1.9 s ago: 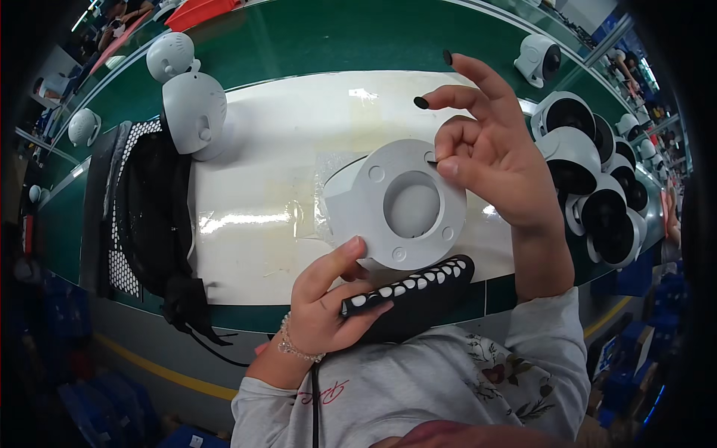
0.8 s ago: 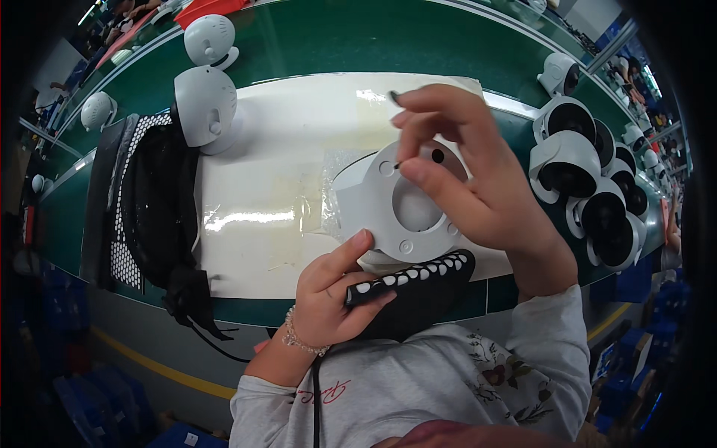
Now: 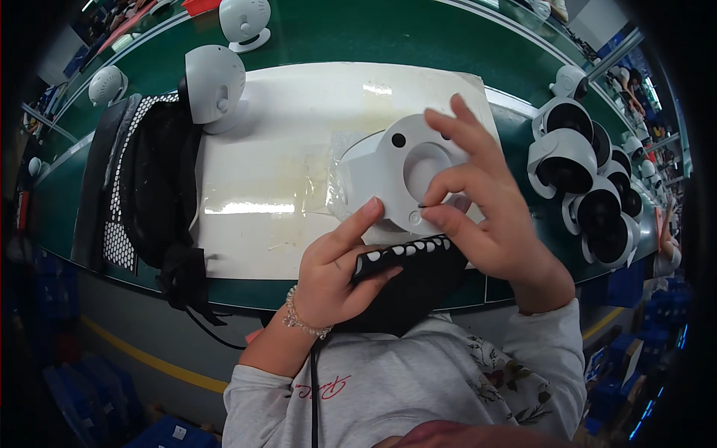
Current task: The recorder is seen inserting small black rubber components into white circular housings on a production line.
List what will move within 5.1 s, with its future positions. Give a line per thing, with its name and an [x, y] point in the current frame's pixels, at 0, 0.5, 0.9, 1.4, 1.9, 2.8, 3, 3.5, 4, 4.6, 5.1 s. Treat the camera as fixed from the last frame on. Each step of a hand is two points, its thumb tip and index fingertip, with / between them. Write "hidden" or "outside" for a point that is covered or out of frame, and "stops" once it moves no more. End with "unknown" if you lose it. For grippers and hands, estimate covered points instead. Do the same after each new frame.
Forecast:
white round housing with ring base: [406, 179] [404, 175] [407, 173] [408, 173] [411, 179] [489, 42] stops
white round housing with ring base: [245, 20] [245, 20] [245, 20] [245, 20] [245, 20] [245, 20] outside [441, 78] [428, 177] stops
black sheet of rubber pads: [410, 280] [402, 283] [400, 287] [409, 280] [408, 278] [418, 273] [418, 274] [412, 280] [384, 284] [393, 277] [401, 280]
small black rubber pad: [422, 206] [413, 217] [412, 216] [412, 216] [413, 222] hidden hidden hidden hidden hidden hidden
left hand: [391, 269]/[388, 243] [390, 264]/[385, 242] [387, 261]/[375, 250] [379, 257]/[376, 238] [379, 264]/[372, 245] [382, 290]/[376, 267] [381, 288]/[376, 267] [379, 288]/[362, 278] [336, 301]/[315, 278] [337, 271]/[313, 255] [351, 271]/[334, 261]
right hand: [434, 212]/[438, 198] [427, 253]/[427, 215] [416, 268]/[420, 258] [463, 225]/[465, 196] [424, 151]/[416, 118] [347, 61]/[347, 54] [348, 52]/[351, 41] [461, 68]/[441, 70] [438, 294]/[446, 238] [456, 240]/[460, 218] [454, 252]/[477, 254]

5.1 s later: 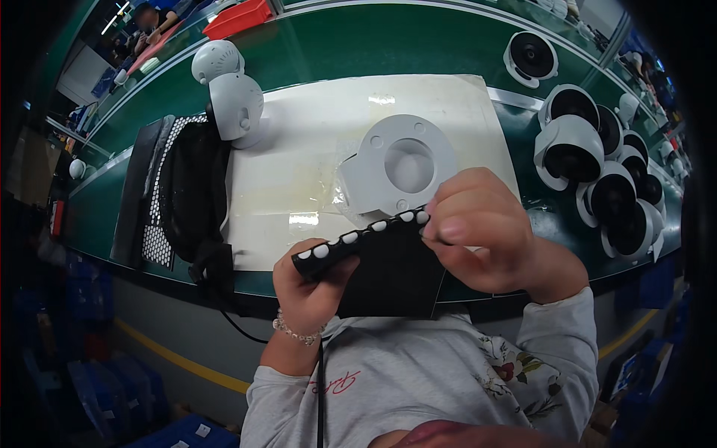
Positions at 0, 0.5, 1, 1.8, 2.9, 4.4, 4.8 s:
white round housing with ring base: [398, 167] [398, 167] [397, 168] [382, 178] [390, 177] [394, 174] [396, 173]
black sheet of rubber pads: [387, 261] [401, 264] [410, 265] [406, 275] [400, 276] [399, 273] [407, 269]
small black rubber pad: hidden hidden [419, 110] [383, 154] [382, 148] stops
small black rubber pad: hidden [470, 103] [445, 71] hidden [409, 213] stops
left hand: [351, 259]/[335, 249] [366, 259]/[356, 248] [383, 258]/[379, 242] [388, 257]/[381, 243] [381, 256]/[384, 241] [383, 254]/[384, 239] [386, 254]/[372, 249]
right hand: [432, 234]/[431, 225] [442, 155]/[461, 89] [438, 136]/[442, 64] [404, 162]/[385, 110] [422, 247]/[422, 204] [433, 247]/[425, 232] [455, 218]/[458, 213]

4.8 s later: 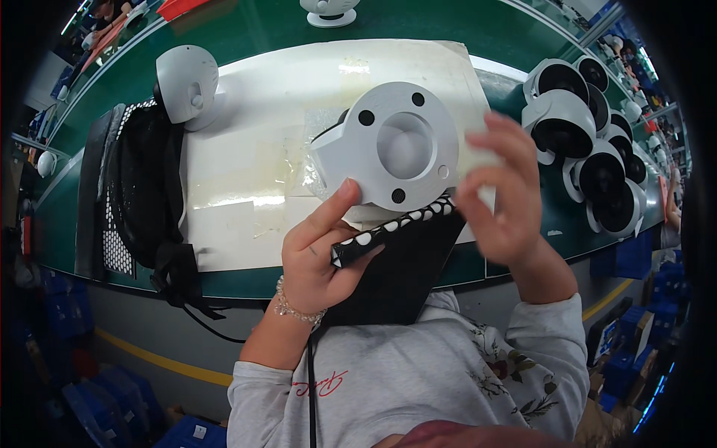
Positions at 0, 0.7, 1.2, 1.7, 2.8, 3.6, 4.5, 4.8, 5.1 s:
white round housing with ring base: [385, 148] [387, 146] [421, 52] [483, 14] [595, 62] stops
white round housing with ring base: [329, 9] [329, 9] [329, 9] [329, 9] [390, 150] [384, 147] stops
black sheet of rubber pads: [397, 258] [400, 254] [406, 253] [410, 251] [406, 259] [397, 262] [372, 266] [386, 262] [376, 254]
small black rubber pad: [366, 118] [366, 118] [447, 83] hidden hidden hidden hidden hidden hidden
small black rubber pad: [398, 196] [398, 196] [473, 110] hidden hidden hidden hidden hidden hidden
left hand: [371, 241]/[355, 237] [369, 242]/[354, 236] [373, 256]/[357, 248] [373, 267]/[365, 256] [375, 264]/[365, 255] [362, 256]/[353, 251] [335, 263]/[317, 256] [349, 257]/[330, 240] [333, 267]/[315, 246]
right hand: [455, 199]/[459, 194] [466, 162]/[454, 115] [468, 42]/[459, 25] [454, 39]/[458, 40] [416, 124]/[405, 87] [608, 349]/[599, 346] [503, 300]/[501, 266] [428, 251]/[426, 208] [433, 237]/[430, 204]

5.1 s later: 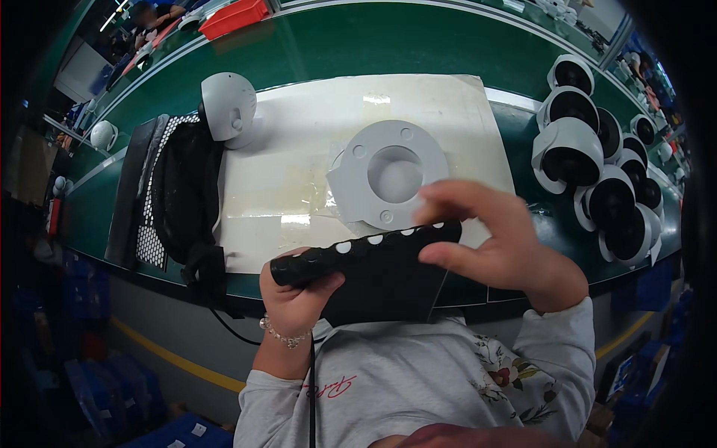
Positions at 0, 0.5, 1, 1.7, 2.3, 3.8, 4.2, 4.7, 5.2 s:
black sheet of rubber pads: [379, 269] [376, 277] [376, 275] [381, 278] [386, 278] [406, 284] [404, 284] [402, 287] [397, 287]
small black rubber pad: hidden hidden hidden hidden [400, 230] [381, 161] [378, 170] [375, 165] [375, 165]
small black rubber pad: hidden [408, 230] [407, 232] [409, 236] [407, 220] [378, 117] [374, 126] [406, 181] [403, 228]
left hand: [341, 276]/[327, 257] [353, 276]/[348, 270] [356, 278]/[348, 272] [365, 285]/[356, 277] [366, 285]/[355, 273] [376, 277]/[380, 262] [375, 277]/[381, 260] [384, 271]/[379, 260] [375, 271]/[378, 256]
right hand: [424, 255]/[423, 227] [423, 247]/[422, 242] [424, 245]/[415, 240] [412, 259]/[398, 251] [413, 257]/[402, 230] [400, 167]/[381, 120] [390, 166]/[380, 129] [419, 208]/[416, 189] [416, 233]/[416, 220]

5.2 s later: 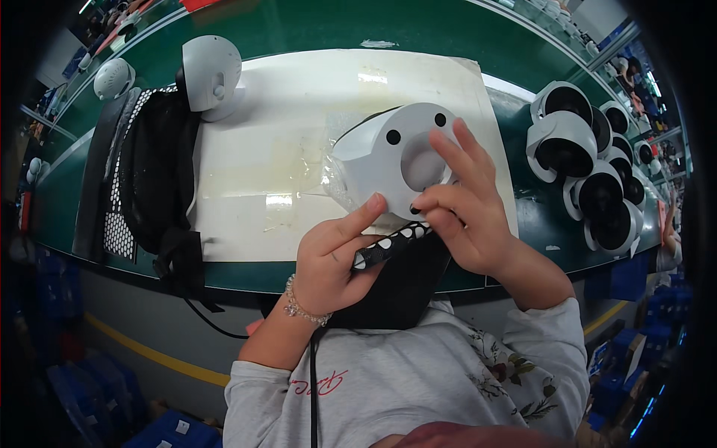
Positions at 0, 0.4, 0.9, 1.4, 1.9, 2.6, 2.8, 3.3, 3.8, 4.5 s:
white round housing with ring base: [398, 164] [399, 160] [403, 161] [405, 160] [413, 137] [463, 20] stops
white round housing with ring base: [561, 146] [561, 146] [561, 146] [561, 146] [561, 146] [561, 146] [561, 146] [561, 146] [522, 175] [407, 152]
black sheet of rubber pads: [400, 272] [397, 273] [402, 265] [405, 263] [409, 261] [413, 258] [412, 260] [412, 264] [410, 269] [396, 269]
small black rubber pad: [393, 137] [393, 137] [393, 137] [393, 137] [425, 99] hidden hidden hidden hidden hidden
small black rubber pad: [414, 208] [412, 207] [412, 207] [412, 207] [422, 179] hidden hidden hidden hidden hidden
left hand: [374, 256]/[379, 239] [372, 254]/[379, 235] [371, 256]/[374, 239] [373, 255]/[374, 238] [373, 265]/[381, 242] [376, 265]/[385, 249] [374, 270]/[380, 252] [378, 264]/[377, 248] [375, 269]/[381, 256] [374, 253]/[367, 248]
right hand: [430, 214]/[426, 200] [413, 255]/[414, 227] [456, 202]/[464, 192] [463, 214]/[466, 181] [445, 118]/[441, 86] [433, 113]/[438, 89] [496, 179]/[510, 152] [525, 191]/[541, 167] [537, 174]/[553, 144] [426, 236]/[423, 201]

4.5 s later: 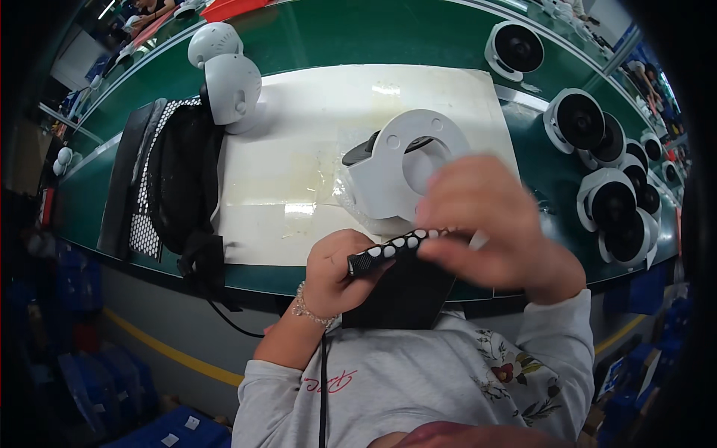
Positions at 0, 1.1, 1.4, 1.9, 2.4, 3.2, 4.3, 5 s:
black sheet of rubber pads: [406, 276] [407, 292] [416, 298] [424, 269] [424, 269] [419, 278] [413, 275] [411, 275]
small black rubber pad: hidden [385, 247] [411, 172] [438, 82] [433, 126] [405, 148] stops
small black rubber pad: hidden [424, 223] [392, 218] [463, 39] [459, 66] [444, 207] [427, 214] [427, 214]
left hand: [386, 260]/[379, 255] [391, 274]/[390, 263] [395, 275]/[395, 261] [394, 265]/[393, 251] [394, 263]/[393, 253] [395, 264]/[399, 246] [397, 263]/[398, 233] [397, 264]/[395, 237]
right hand: [429, 244]/[424, 211] [412, 275]/[418, 244] [410, 274]/[391, 224] [456, 127]/[465, 45] [441, 139]/[460, 62] [451, 212]/[452, 198] [438, 247]/[432, 239] [429, 255]/[429, 249]

